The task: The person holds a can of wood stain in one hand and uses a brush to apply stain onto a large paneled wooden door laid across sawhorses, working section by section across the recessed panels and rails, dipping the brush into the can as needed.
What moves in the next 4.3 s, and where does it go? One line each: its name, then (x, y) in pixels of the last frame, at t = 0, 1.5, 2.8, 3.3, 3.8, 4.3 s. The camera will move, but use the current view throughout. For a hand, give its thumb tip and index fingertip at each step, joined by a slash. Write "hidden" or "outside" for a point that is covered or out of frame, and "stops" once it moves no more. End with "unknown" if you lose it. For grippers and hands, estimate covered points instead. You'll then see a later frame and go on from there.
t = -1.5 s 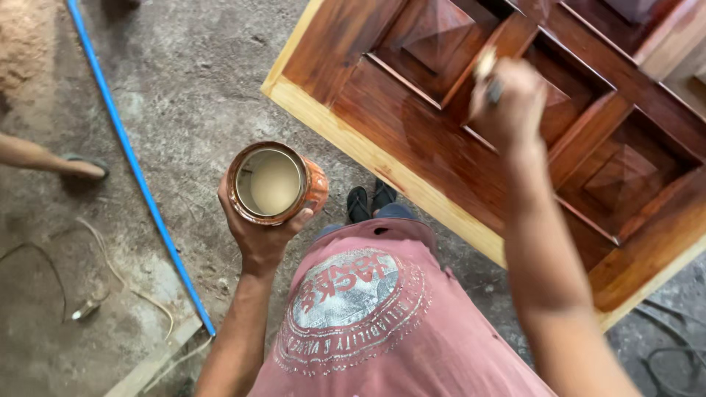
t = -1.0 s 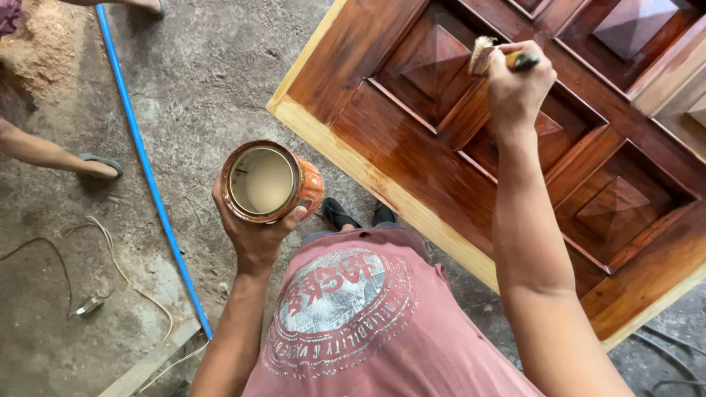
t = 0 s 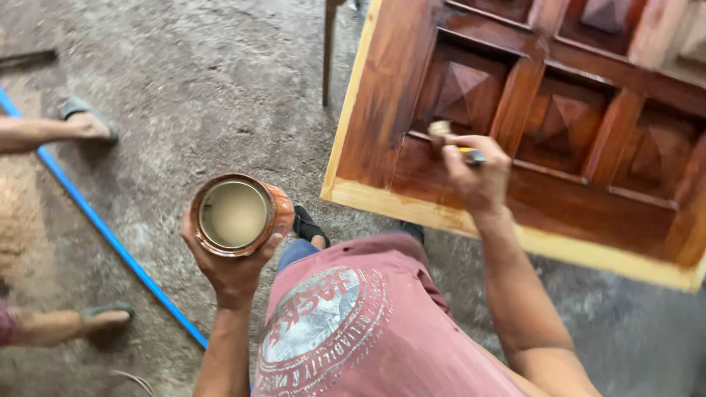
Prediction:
orange can of wood stain: (240, 215) outside outside outside outside outside
yellow-handled paintbrush: (457, 146) outside outside outside outside outside
left hand: (281, 233)/(199, 203) outside outside outside outside outside
right hand: (452, 143)/(456, 135) outside outside outside outside outside

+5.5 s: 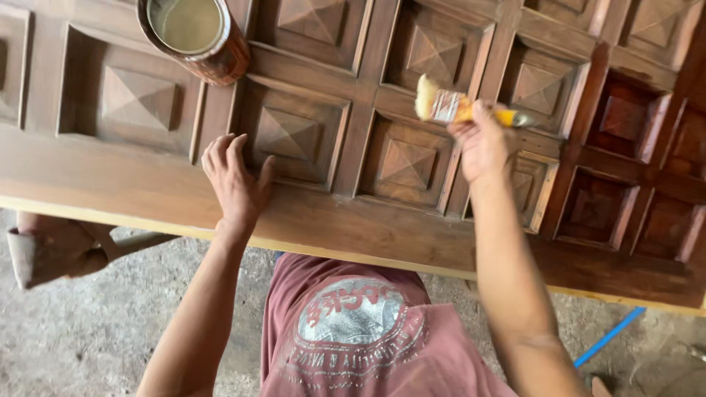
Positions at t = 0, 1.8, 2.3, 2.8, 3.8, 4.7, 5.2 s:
yellow-handled paintbrush: (468, 109) outside (487, 10) (462, 39) (415, 93) (408, 88) (429, 76)
left hand: (270, 159)/(241, 135) (292, 142)/(259, 119) (296, 142)/(265, 120) (297, 141)/(266, 118) stops
right hand: (479, 104)/(479, 104) outside (472, 14)/(469, 9) outside (419, 93)/(421, 95) (419, 93)/(423, 93) (436, 78)/(434, 85)

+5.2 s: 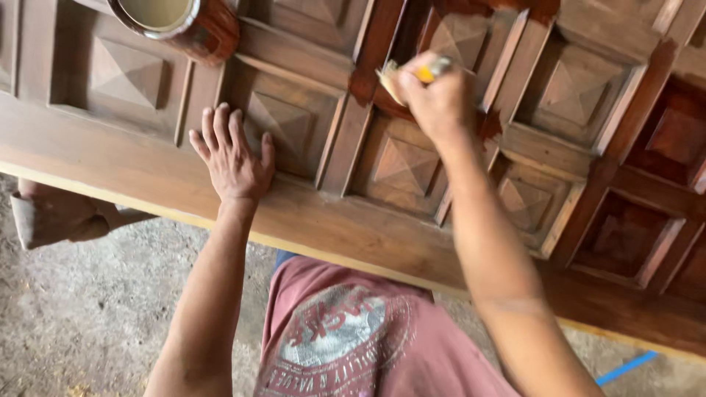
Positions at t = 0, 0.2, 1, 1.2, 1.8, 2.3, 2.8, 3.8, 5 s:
yellow-handled paintbrush: (414, 75) (490, 75) (497, 81) (429, 47) (491, 83) (410, 46) outside outside (475, 58)
right hand: (421, 78)/(418, 87) (466, 66)/(467, 68) (479, 70)/(478, 75) (441, 50)/(446, 49) (465, 78)/(470, 76) (427, 25)/(431, 36) (470, 12)/(471, 8) outside (484, 49)/(494, 46)

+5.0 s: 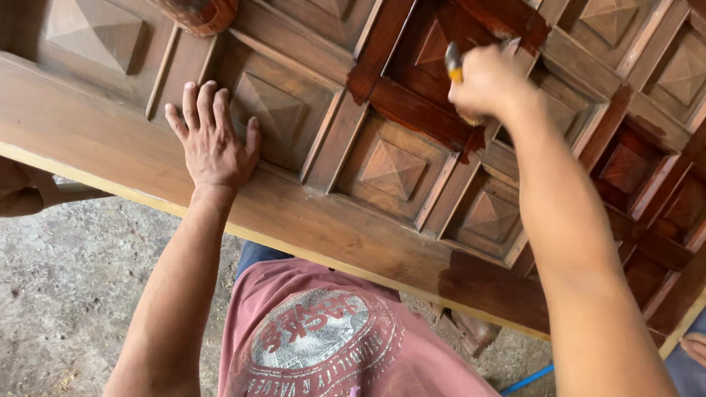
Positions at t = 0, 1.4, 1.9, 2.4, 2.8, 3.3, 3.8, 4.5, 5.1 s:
yellow-handled paintbrush: (458, 79) (522, 10) (506, 19) (490, 28) (478, 35) outside outside (553, 76) (527, 119)
right hand: (467, 72)/(477, 71) (505, 20)/(514, 13) unknown

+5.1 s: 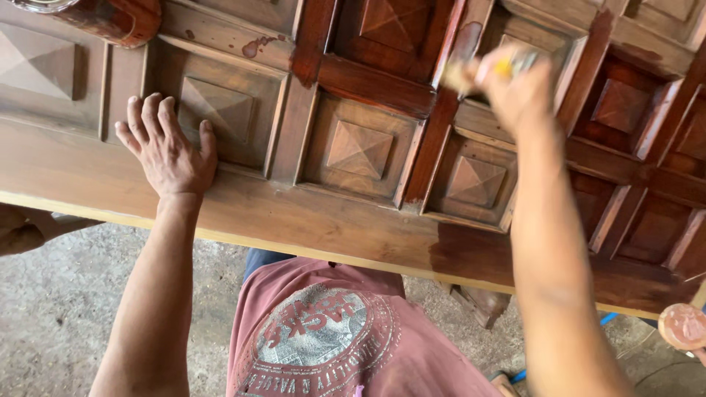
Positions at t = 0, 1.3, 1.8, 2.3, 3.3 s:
yellow-handled paintbrush: (490, 69) (467, 275) (455, 302) (444, 313) (492, 285)
right hand: (480, 69)/(483, 74) (449, 252)/(446, 256) (428, 275)/(430, 280) (439, 304)/(441, 305) (468, 252)/(466, 258)

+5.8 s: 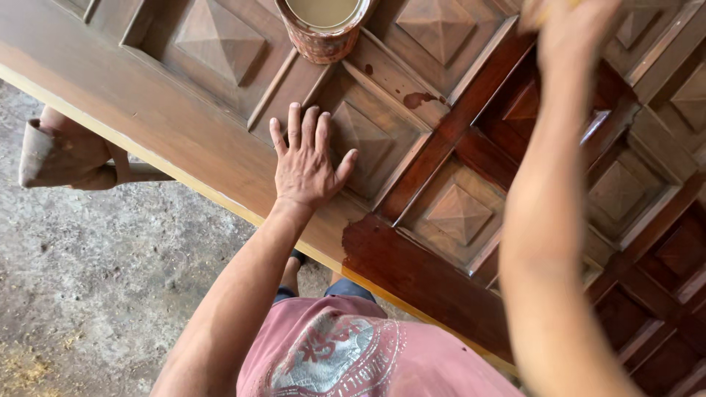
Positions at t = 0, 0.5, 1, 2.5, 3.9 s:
yellow-handled paintbrush: (537, 11) (523, 52) (511, 88) (414, 269) (486, 255)

